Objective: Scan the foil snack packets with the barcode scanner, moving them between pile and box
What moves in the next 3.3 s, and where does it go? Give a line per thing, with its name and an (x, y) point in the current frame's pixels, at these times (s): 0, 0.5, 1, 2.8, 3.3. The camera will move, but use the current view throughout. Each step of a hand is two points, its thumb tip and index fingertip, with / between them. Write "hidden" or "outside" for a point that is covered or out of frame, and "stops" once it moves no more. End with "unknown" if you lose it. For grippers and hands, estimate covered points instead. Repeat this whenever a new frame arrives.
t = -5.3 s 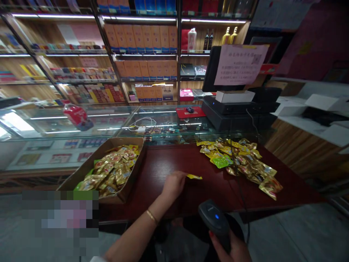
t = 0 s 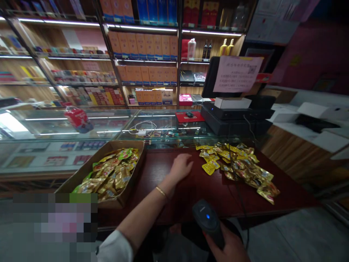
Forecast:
black barcode scanner: (207, 218) (216, 220) (194, 204) (214, 215) (208, 219)
yellow foil snack packet: (210, 167) (197, 176) (170, 187) hidden hidden
gold foil snack packet: hidden hidden hidden (192, 176) (179, 188)
left hand: (191, 162)/(192, 157) (196, 182)/(196, 173) (175, 193)/(169, 186) (190, 183)/(190, 184) (182, 185)/(178, 179)
right hand: (208, 232)/(205, 220) (214, 232)/(213, 228) (190, 214)/(188, 227) (210, 224)/(209, 237) (203, 232)/(205, 247)

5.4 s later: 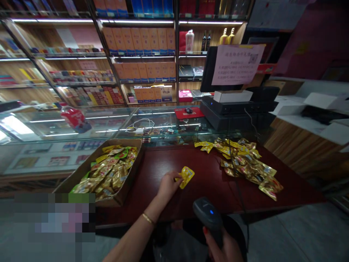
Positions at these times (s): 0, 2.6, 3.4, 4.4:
black barcode scanner: (208, 215) (222, 196) (206, 184) (193, 189)
yellow foil snack packet: (201, 145) (201, 145) (170, 173) (159, 175)
left hand: (182, 179)/(182, 178) (208, 164)/(207, 156) (170, 177)/(168, 172) (156, 179)/(154, 174)
right hand: (205, 228)/(204, 229) (217, 206)/(213, 211) (202, 188)/(199, 183) (190, 195)/(187, 191)

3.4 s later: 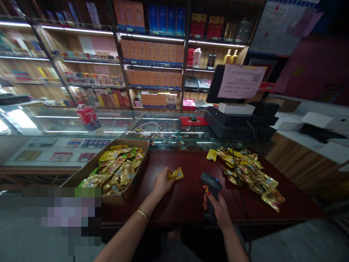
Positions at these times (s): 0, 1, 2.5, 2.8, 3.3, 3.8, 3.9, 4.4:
black barcode scanner: (211, 188) (199, 192) (203, 190) (189, 202) (186, 207) (183, 207) (181, 207) (198, 186)
yellow foil snack packet: (176, 175) (167, 175) (118, 167) (118, 167) (118, 167) (118, 167) (118, 167) hidden
yellow foil snack packet: (212, 155) (212, 155) (170, 174) (160, 173) (161, 176) (163, 176) (162, 176) (116, 154)
left hand: (175, 179)/(173, 174) (164, 179)/(161, 174) (175, 178)/(171, 172) (163, 175)/(161, 169) (160, 173)/(164, 170) (162, 174)/(164, 171) (163, 174)/(164, 171) (120, 157)/(113, 151)
right hand: (208, 191)/(204, 187) (196, 197)/(192, 194) (201, 196)/(196, 193) (185, 212)/(185, 218) (181, 218)/(183, 232) (177, 216)/(177, 222) (178, 216)/(177, 223) (198, 192)/(193, 192)

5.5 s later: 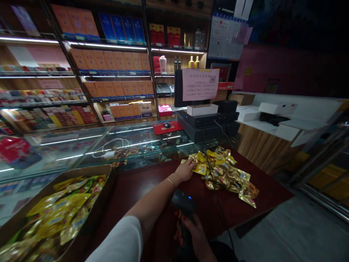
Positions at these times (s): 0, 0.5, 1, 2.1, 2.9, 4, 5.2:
black barcode scanner: (184, 206) (189, 211) (182, 214) (167, 228) (168, 237) (162, 229) (167, 225)
gold foil snack packet: hidden (162, 193) (153, 200) (147, 206) (147, 208) (147, 210) (152, 209)
left hand: (192, 173)/(198, 165) (162, 195)/(163, 185) (158, 199)/(157, 195) (149, 206)/(151, 202) (147, 206)/(150, 201) (150, 207)/(151, 203) (157, 216)/(152, 205)
right hand: (184, 215)/(177, 215) (185, 220)/(181, 218) (179, 224)/(176, 219) (159, 244)/outside (160, 259)/outside (154, 250)/(159, 261) (159, 241)/(165, 255)

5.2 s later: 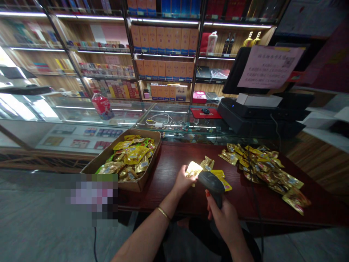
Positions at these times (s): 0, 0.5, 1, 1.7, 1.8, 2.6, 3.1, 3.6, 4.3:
black barcode scanner: (212, 185) (208, 199) (201, 197) (196, 197) (195, 196) (195, 190) (205, 186) (206, 185) (211, 186)
gold foil snack packet: (193, 172) (180, 173) (178, 176) (177, 178) (177, 178) (177, 172) (174, 169) hidden hidden
left hand: (198, 178)/(193, 169) (182, 168)/(179, 168) (181, 168)/(179, 170) (181, 169)/(179, 172) (180, 167)/(179, 170) (181, 170)/(177, 166) (177, 168)/(172, 163) (170, 145)/(173, 136) (210, 172)/(213, 163)
right hand: (207, 192)/(208, 204) (205, 212)/(204, 215) (200, 205)/(198, 207) (193, 204)/(192, 211) (193, 204)/(191, 211) (191, 198)/(190, 204) (200, 194)/(199, 194) (202, 193)/(200, 192) (206, 192)/(205, 192)

